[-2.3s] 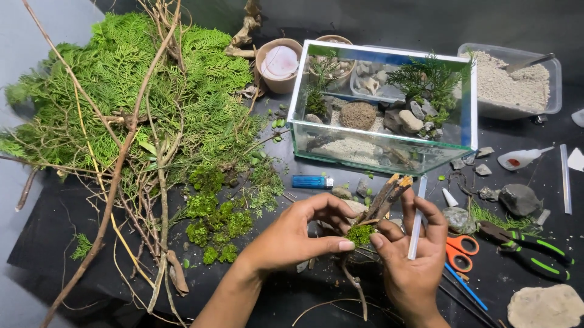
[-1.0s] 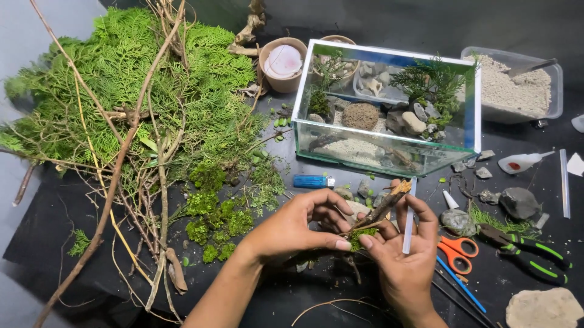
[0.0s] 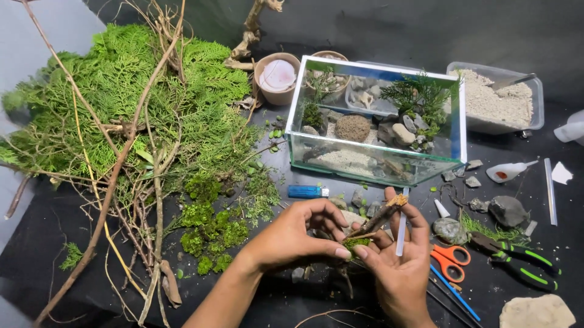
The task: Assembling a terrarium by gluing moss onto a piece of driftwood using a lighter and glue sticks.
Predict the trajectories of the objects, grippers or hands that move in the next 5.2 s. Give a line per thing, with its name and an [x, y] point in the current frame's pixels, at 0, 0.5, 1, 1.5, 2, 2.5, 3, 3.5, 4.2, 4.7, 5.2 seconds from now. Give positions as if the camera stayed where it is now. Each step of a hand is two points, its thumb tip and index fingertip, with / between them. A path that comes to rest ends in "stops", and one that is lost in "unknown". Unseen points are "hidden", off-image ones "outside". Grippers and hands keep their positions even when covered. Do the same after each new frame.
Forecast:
branched driftwood with moss: [351, 246] [347, 252] [343, 253] [346, 254] [348, 253] [347, 254] [344, 255] [345, 254] [346, 251] [336, 243] [332, 238]
translucent glue stick: [402, 221] [410, 221] [412, 222] [414, 221] [414, 222] [415, 221] [415, 223] [415, 225] [416, 226] [485, 241] [516, 233]
left hand: [346, 258]/[344, 228] [332, 250]/[335, 224] [270, 200]/[263, 197] [345, 273]/[335, 239] [343, 268]/[336, 255] [344, 274]/[336, 260] [343, 277]/[335, 263] [345, 277]/[334, 263] [345, 271]/[337, 259] [330, 269]/[330, 252] [324, 253]/[323, 238]
right hand: [360, 250]/[399, 204] [367, 243]/[406, 204] [369, 245]/[411, 206] [371, 243]/[412, 203] [365, 245]/[411, 203] [376, 241]/[412, 203] [369, 249]/[413, 206] [361, 249]/[411, 207] [355, 255]/[417, 206] [494, 286]/[489, 222] [490, 241]/[521, 247]

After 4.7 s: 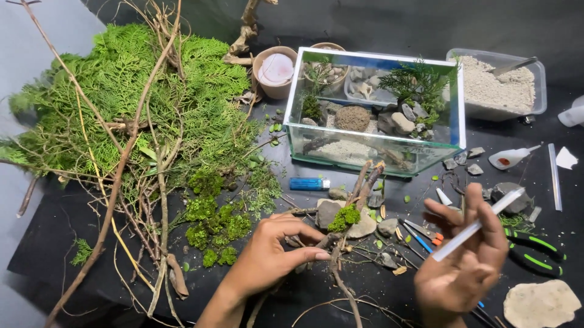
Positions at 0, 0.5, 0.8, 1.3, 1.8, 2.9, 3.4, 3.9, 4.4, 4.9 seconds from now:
branched driftwood with moss: [333, 232] [330, 228] [333, 223] [334, 223] [331, 225] [322, 225] stops
translucent glue stick: [478, 224] [512, 217] [532, 199] [482, 139] [473, 126] [458, 190] [388, 213] [387, 211] [393, 208] [393, 208]
left hand: [327, 256]/[327, 241] [322, 242]/[320, 228] [329, 237]/[325, 223] [328, 237]/[325, 223] [328, 242]/[323, 222] [274, 221]/[265, 208] [177, 228]/[162, 220] [180, 226]/[177, 222] [241, 213]/[237, 199] [230, 204]/[235, 202]
right hand: [486, 268]/[483, 207] [487, 226]/[516, 231] [505, 208]/[522, 193] [476, 145]/[483, 132] [468, 134]/[475, 122] [461, 201]/[453, 183] [406, 225]/[392, 207] [406, 228]/[399, 205] [409, 246]/[407, 223] [411, 246]/[412, 226]

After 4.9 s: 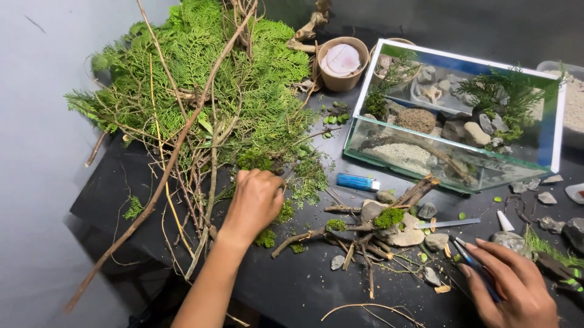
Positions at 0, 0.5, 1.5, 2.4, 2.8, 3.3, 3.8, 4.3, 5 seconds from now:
left hand: [277, 189]/[282, 188] [299, 205]/[304, 197] [314, 211]/[320, 204] [313, 215]/[309, 212] [294, 208]/[298, 209] [296, 210]/[297, 209] [302, 210]/[309, 204] [382, 316]/[387, 301] [400, 324]/[395, 312]
right hand: [464, 267]/[470, 246] [465, 264]/[472, 246] [456, 269]/[461, 247] [463, 266]/[461, 246] [462, 266]/[462, 247] [462, 266]/[462, 248] [451, 270]/[453, 258] [381, 316]/[380, 295] [403, 319]/[403, 318]

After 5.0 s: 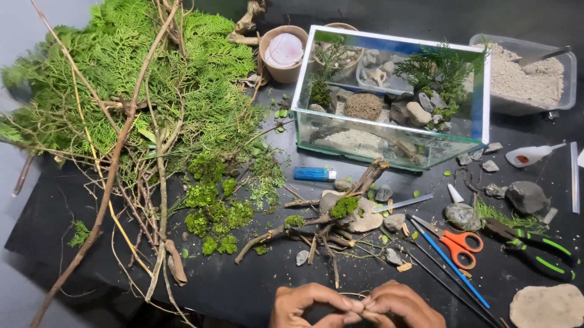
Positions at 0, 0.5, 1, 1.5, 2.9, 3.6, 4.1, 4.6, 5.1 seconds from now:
translucent glue stick: [403, 203] [403, 203] [403, 203] [400, 206] [355, 294] [230, 243] [353, 284] [450, 276] [488, 241]
blue lighter: [315, 173] [315, 173] [315, 173] [315, 173] [315, 173] [315, 173] [315, 173] [316, 173] [271, 170]
left hand: [357, 315]/[350, 304] [236, 233]/[228, 234] [235, 236]/[231, 229] [242, 231]/[241, 233] [374, 300]/[377, 291] [237, 235]/[224, 223] [354, 306]/[344, 270] [311, 178]/[308, 175] [278, 181]/[275, 168]
right hand: [363, 307]/[363, 306] [392, 278]/[394, 286] [368, 277]/[368, 267] [420, 217]/[408, 199] [373, 314]/[374, 301] [476, 242]/[476, 235] [356, 299]/[363, 289] [446, 298]/[448, 261] [484, 243]/[466, 225]

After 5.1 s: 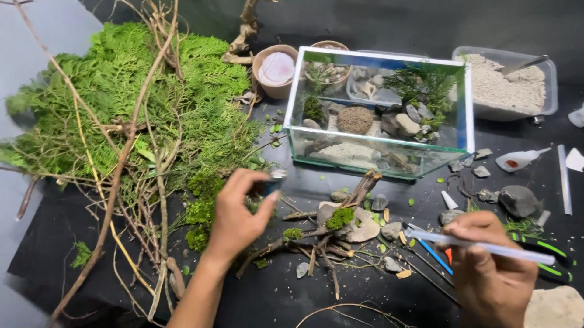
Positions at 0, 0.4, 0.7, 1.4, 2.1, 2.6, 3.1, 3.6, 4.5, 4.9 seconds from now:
translucent glue stick: [479, 247] [458, 208] [428, 204] [396, 205] [393, 202] stops
blue lighter: [268, 185] [211, 203] [286, 207] [316, 204] [321, 201] stops
left hand: [275, 195]/[272, 182] [222, 212]/[216, 194] [282, 197]/[290, 221] [311, 190]/[319, 220] [312, 189]/[323, 219] stops
right hand: [475, 249]/[458, 232] [436, 211]/[440, 201] [402, 208]/[406, 199] [379, 208]/[386, 199] [377, 205]/[384, 198] [380, 203]/[388, 197] [383, 197]/[385, 200] [388, 190]/[384, 198] [387, 190]/[384, 199] [383, 194]/[381, 198]

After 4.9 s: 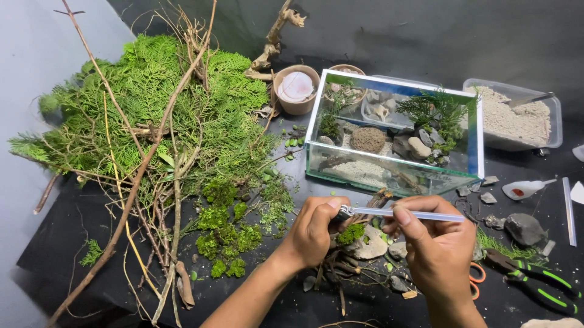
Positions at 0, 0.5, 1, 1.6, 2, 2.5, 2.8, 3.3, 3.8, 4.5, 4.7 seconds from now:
translucent glue stick: [408, 214] [439, 227] [414, 244] [408, 242] [407, 243] [403, 247] [396, 255] [401, 253] [401, 251] [445, 246] [467, 247]
blue lighter: [340, 215] [319, 189] [313, 208] [307, 207] stops
left hand: [334, 202]/[340, 228] [321, 185]/[324, 190] [318, 212]/[319, 203] [337, 259]/[328, 234] [333, 254]/[330, 240] [333, 254]/[330, 240] [333, 253]/[329, 240] [332, 252]/[326, 241] [332, 253]/[325, 242] [285, 206]/[286, 201] [256, 214]/[261, 207]
right hand: [398, 210]/[395, 214] [429, 233]/[435, 226] [398, 243]/[403, 241] [393, 241]/[399, 240] [392, 239]/[397, 238] [387, 244]/[395, 240] [383, 250]/[390, 247] [385, 247]/[397, 250] [385, 244]/[396, 248] [443, 241]/[444, 246] [468, 246]/[468, 251]

